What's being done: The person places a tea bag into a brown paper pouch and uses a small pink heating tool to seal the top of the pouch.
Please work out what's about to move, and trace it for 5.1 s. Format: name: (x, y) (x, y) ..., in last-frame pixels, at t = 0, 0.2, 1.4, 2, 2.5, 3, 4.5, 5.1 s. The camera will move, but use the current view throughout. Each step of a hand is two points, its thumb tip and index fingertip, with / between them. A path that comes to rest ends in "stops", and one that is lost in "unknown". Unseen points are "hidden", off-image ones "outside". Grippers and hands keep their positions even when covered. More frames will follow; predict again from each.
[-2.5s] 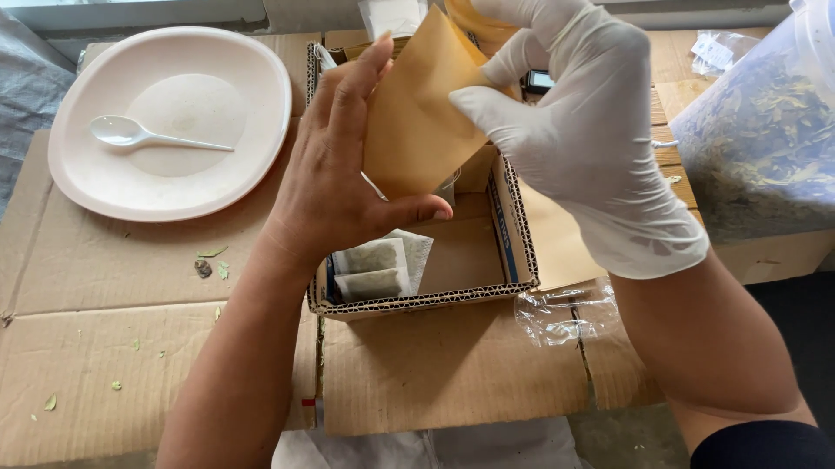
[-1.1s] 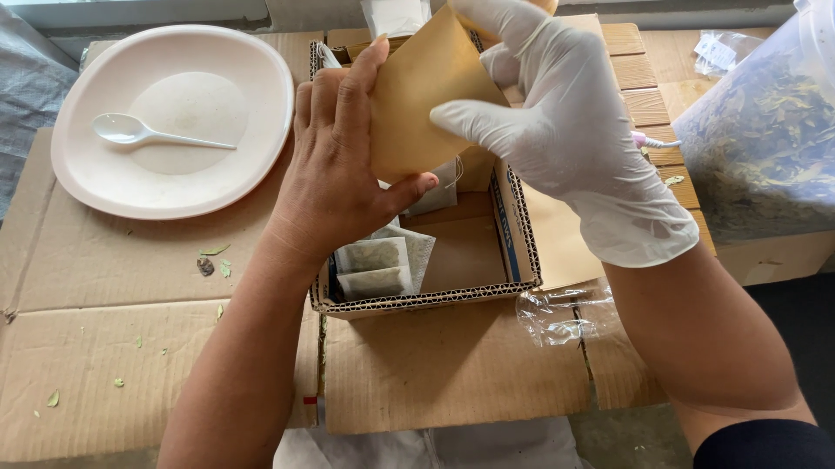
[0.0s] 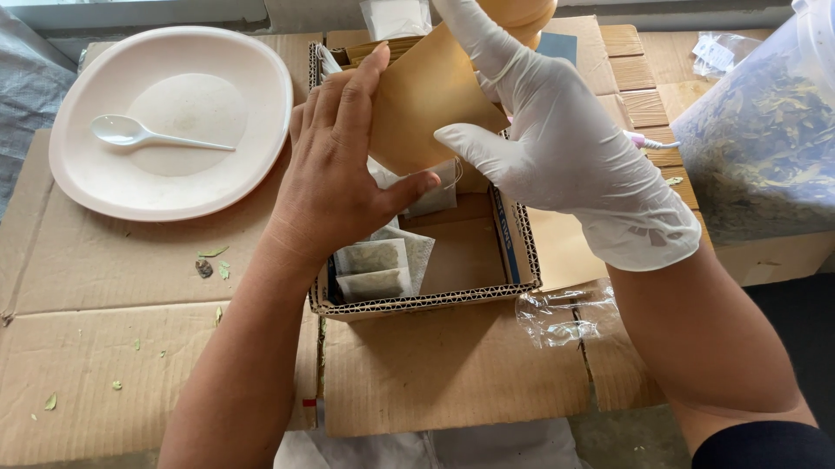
left hand: (442, 176)/(378, 55) (438, 178)/(381, 57) (451, 177)/(364, 38) (441, 170)/(358, 40) (448, 174)/(375, 47) (448, 175)/(372, 47) (443, 175)/(378, 51) (438, 177)/(371, 47)
right hand: (448, 133)/outside (452, 113)/outside (450, 110)/outside (451, 148)/(432, 7) (447, 145)/outside (435, 142)/outside (447, 163)/(423, 9) (449, 156)/(422, 18)

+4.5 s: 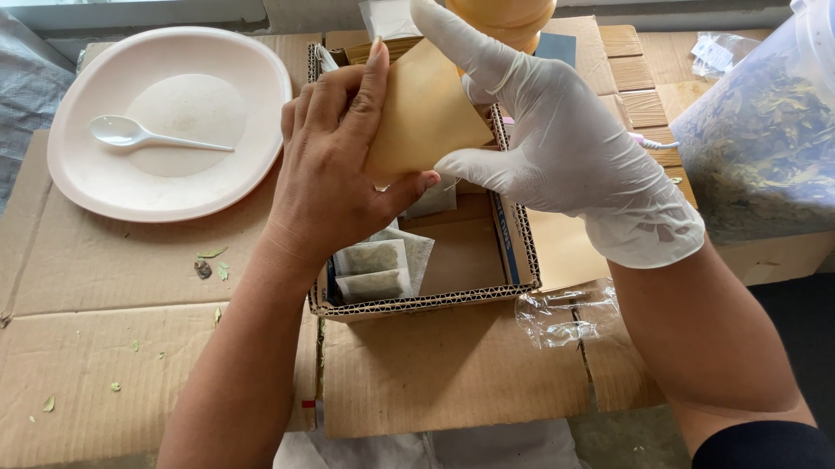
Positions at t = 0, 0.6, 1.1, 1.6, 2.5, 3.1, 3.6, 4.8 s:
brown paper pouch: (421, 113) (419, 116) (415, 125) (416, 130) (416, 127) (420, 122) (422, 125) (415, 122)
left hand: (442, 175)/(377, 52) (438, 178)/(370, 48) (447, 194)/(376, 47) (450, 187)/(387, 55) (447, 185)/(376, 51) (450, 198)/(389, 63) (449, 195)/(401, 69) (451, 186)/(391, 56)
right hand: (446, 163)/(422, 9) (448, 157)/(421, 19) (436, 158)/(420, 31) (453, 162)/(407, 47) (441, 167)/(419, 41) (438, 155)/(426, 12) (449, 143)/(434, 6) (442, 139)/(425, 18)

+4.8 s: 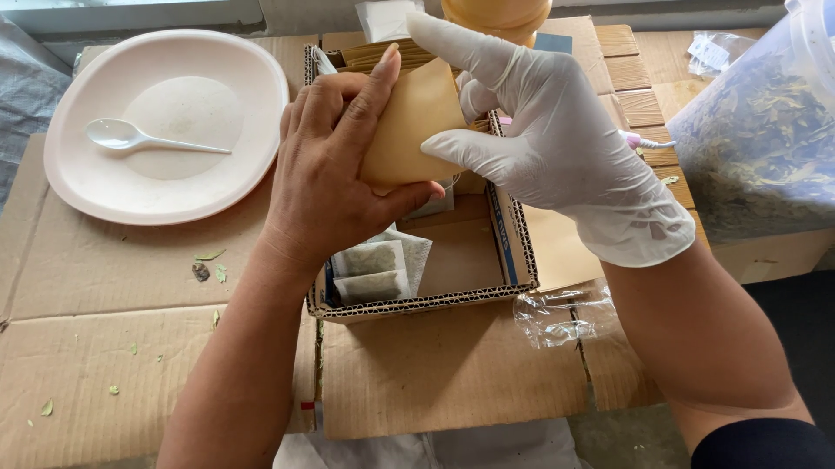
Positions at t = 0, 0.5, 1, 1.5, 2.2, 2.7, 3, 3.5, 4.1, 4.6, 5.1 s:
brown paper pouch: (412, 124) (413, 128) (409, 134) (408, 134) (409, 120) (408, 121) (409, 121) (409, 127) (411, 136) (420, 153) (423, 160)
left hand: (449, 188)/(387, 59) (443, 187)/(391, 60) (439, 182)/(400, 69) (439, 182)/(399, 69) (436, 174)/(372, 55) (435, 173)/(373, 56) (435, 175)/(372, 55) (435, 178)/(375, 58) (436, 186)/(391, 67) (443, 203)/(414, 85) (445, 206)/(423, 91)
right hand: (439, 141)/(421, 21) (452, 114)/outside (444, 119)/outside (444, 122)/outside (443, 150)/(421, 28) (440, 155)/(424, 32) (443, 167)/(424, 38) (440, 159)/(422, 35) (464, 135)/(441, 12) (469, 99)/(443, 5) (479, 109)/(432, 50)

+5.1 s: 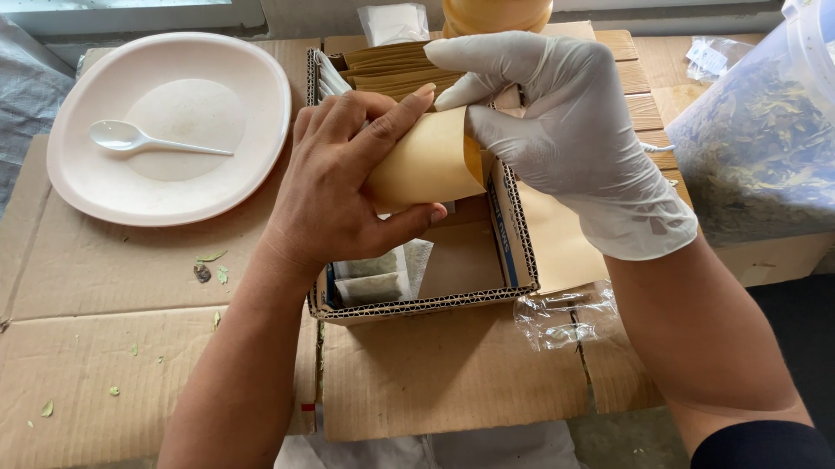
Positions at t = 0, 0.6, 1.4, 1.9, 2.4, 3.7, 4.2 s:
left hand: (447, 207)/(426, 93) (447, 211)/(422, 89) (443, 212)/(418, 94) (445, 211)/(422, 98) (447, 216)/(406, 83) (449, 227)/(411, 87) (450, 208)/(415, 95)
right hand: (482, 111)/(436, 53) (476, 115)/(440, 26) (476, 113)/(446, 12) (482, 112)/(446, 10) (476, 110)/(447, 9) (463, 97)/(448, 9) (455, 111)/(432, 17)

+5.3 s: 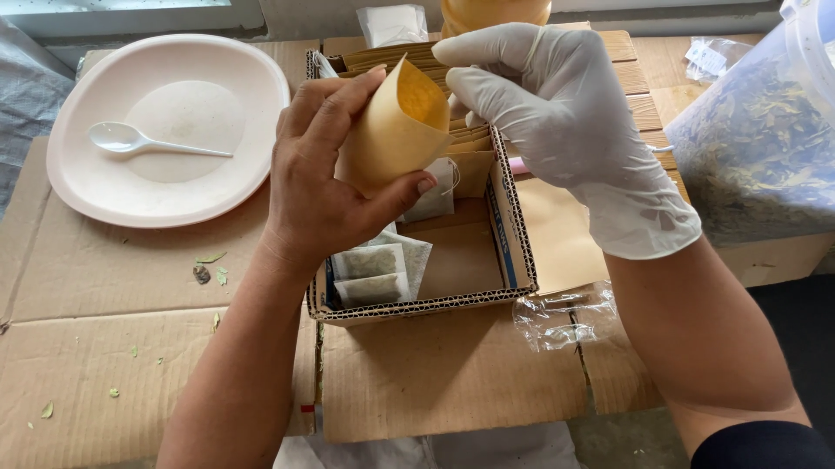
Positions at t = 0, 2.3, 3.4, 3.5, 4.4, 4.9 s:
brown paper pouch: (395, 130) (434, 175) (428, 174) (426, 171) (429, 178) (439, 174)
white tea bag with string: (434, 194) (500, 57) (463, 90) (463, 83) (428, 149) (443, 140)
left hand: (428, 175)/(377, 75) (464, 230)/(420, 134) (464, 225)/(422, 131) (464, 223)/(419, 127) (433, 186)/(405, 142) (412, 161)/(410, 144)
right hand: (458, 77)/(439, 57) (502, 36)/outside (460, 118)/(458, 42) (458, 119)/(457, 31) (424, 154)/(423, 54) (461, 139)/(435, 54)

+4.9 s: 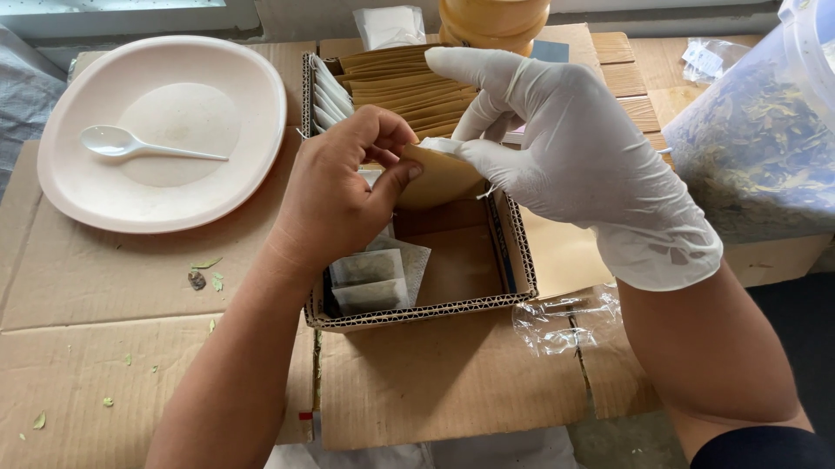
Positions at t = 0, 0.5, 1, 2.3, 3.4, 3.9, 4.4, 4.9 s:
white tea bag with string: (441, 146) (441, 153) (443, 155) (448, 156) (448, 160) (455, 162) (451, 150) (455, 160)
right hand: (459, 145)/(432, 58) (467, 152)/(421, 78) (471, 160)/(425, 73) (462, 164)/(426, 84) (486, 171)/(421, 82) (466, 178)/(414, 81) (463, 175)/(419, 65) (451, 184)/(412, 78)

